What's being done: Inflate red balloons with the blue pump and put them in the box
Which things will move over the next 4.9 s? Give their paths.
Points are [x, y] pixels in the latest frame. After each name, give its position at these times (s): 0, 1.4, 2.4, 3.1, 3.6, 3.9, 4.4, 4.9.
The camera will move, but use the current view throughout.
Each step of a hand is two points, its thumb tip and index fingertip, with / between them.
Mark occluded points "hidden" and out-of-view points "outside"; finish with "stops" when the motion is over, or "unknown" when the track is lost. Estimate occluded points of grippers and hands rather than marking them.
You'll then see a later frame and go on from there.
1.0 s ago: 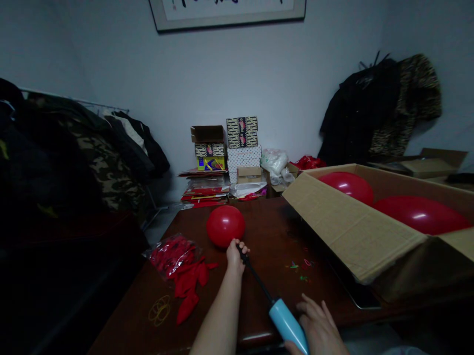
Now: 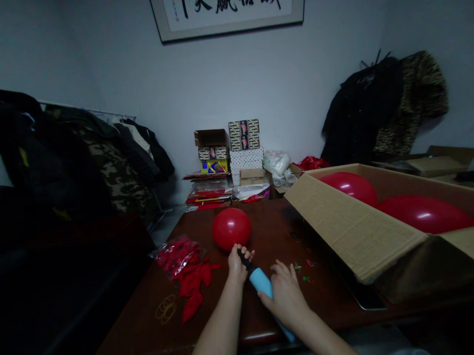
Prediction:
blue hand pump: [261, 283] [272, 299] [273, 308] [281, 317] [267, 299] [260, 289] [281, 320] [281, 318]
left hand: [239, 243]/[240, 249] [239, 248]/[239, 253] [240, 254]/[242, 259] [237, 254]/[238, 259] [240, 254]/[241, 260] [241, 255]/[243, 261] [239, 253]/[240, 259] [236, 251]/[238, 257]
right hand: [262, 291]/[269, 282] [276, 314]/[282, 301] [279, 324]/[285, 314] [289, 337]/[295, 322] [271, 309]/[277, 299] [261, 294]/[268, 286] [287, 341]/[293, 326] [289, 340]/[294, 325]

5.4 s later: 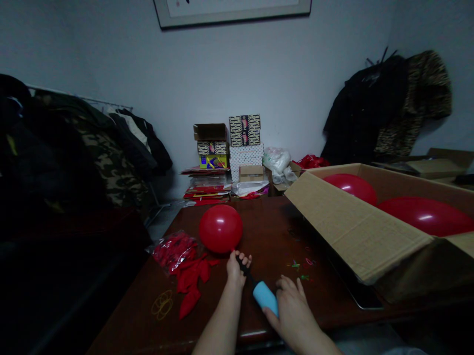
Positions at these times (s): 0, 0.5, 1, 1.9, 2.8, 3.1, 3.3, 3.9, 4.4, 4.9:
blue hand pump: [264, 296] [258, 289] [281, 322] [263, 296] [269, 306] [284, 318] [281, 317] [261, 295] [258, 296] [284, 328]
right hand: [268, 306]/[274, 295] [259, 297]/[265, 289] [290, 350]/[295, 332] [267, 308]/[272, 295] [275, 325]/[279, 309] [295, 345]/[298, 328] [288, 339]/[292, 321] [264, 303]/[269, 295] [261, 310]/[268, 300] unknown

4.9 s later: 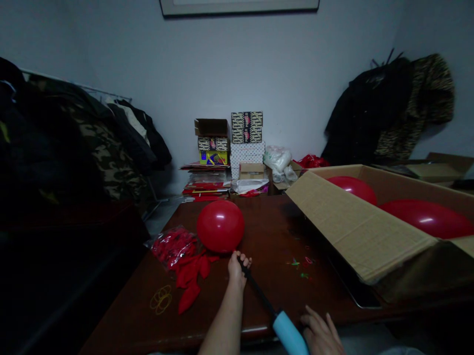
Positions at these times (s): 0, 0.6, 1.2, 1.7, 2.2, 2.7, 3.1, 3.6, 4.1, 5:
red balloon: [221, 227] [223, 225] [223, 225] [225, 224] [221, 225] [223, 225] [222, 224] [225, 224] [221, 217] [217, 220]
blue hand pump: [284, 325] [273, 316] [255, 287] [262, 300] [280, 325] [270, 310] [261, 296] [258, 290] [274, 305] [258, 282]
left hand: [237, 249]/[239, 256] [237, 249]/[240, 256] [237, 249]/[239, 256] [237, 248]/[239, 255] [237, 248]/[238, 256] [237, 249]/[238, 255] [237, 249]/[239, 256] [239, 246]/[242, 254] [233, 234]/[233, 239] [234, 241]/[234, 247]

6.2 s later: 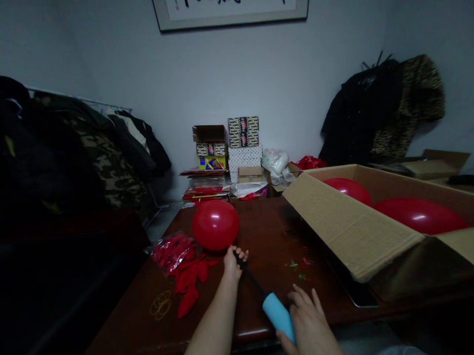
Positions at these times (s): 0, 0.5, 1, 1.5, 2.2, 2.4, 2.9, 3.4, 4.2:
blue hand pump: [274, 308] [261, 291] [256, 288] [279, 321] [261, 301] [256, 294] [258, 301] [278, 328] [258, 299]
right hand: [281, 331]/[286, 313] [264, 304]/[271, 292] [259, 300]/[267, 288] [291, 349]/[295, 329] [265, 315]/[271, 304] [258, 303]/[264, 295] [262, 316]/[269, 303] outside/[290, 339] [259, 310]/[266, 302]

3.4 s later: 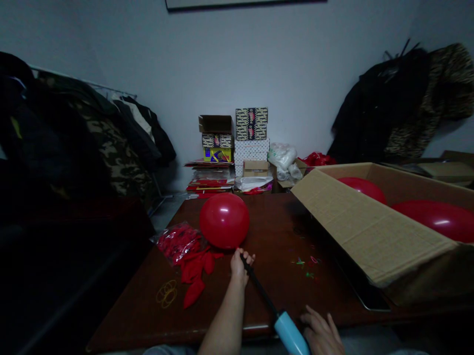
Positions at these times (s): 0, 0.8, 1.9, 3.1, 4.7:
blue hand pump: [285, 325] [265, 295] [289, 323] [259, 285] [288, 318]
right hand: [295, 354]/[297, 337] [267, 307]/[274, 298] [303, 352]/[304, 331] [259, 293]/[267, 281] unknown

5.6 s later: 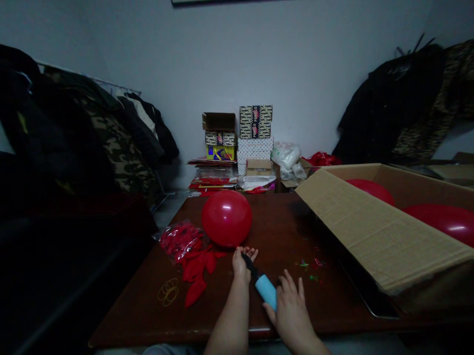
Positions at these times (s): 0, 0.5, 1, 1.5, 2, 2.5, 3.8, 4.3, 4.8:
blue hand pump: [266, 290] [292, 326] [288, 324] [266, 291] [277, 309] [292, 329] [270, 299] [296, 334] [289, 324]

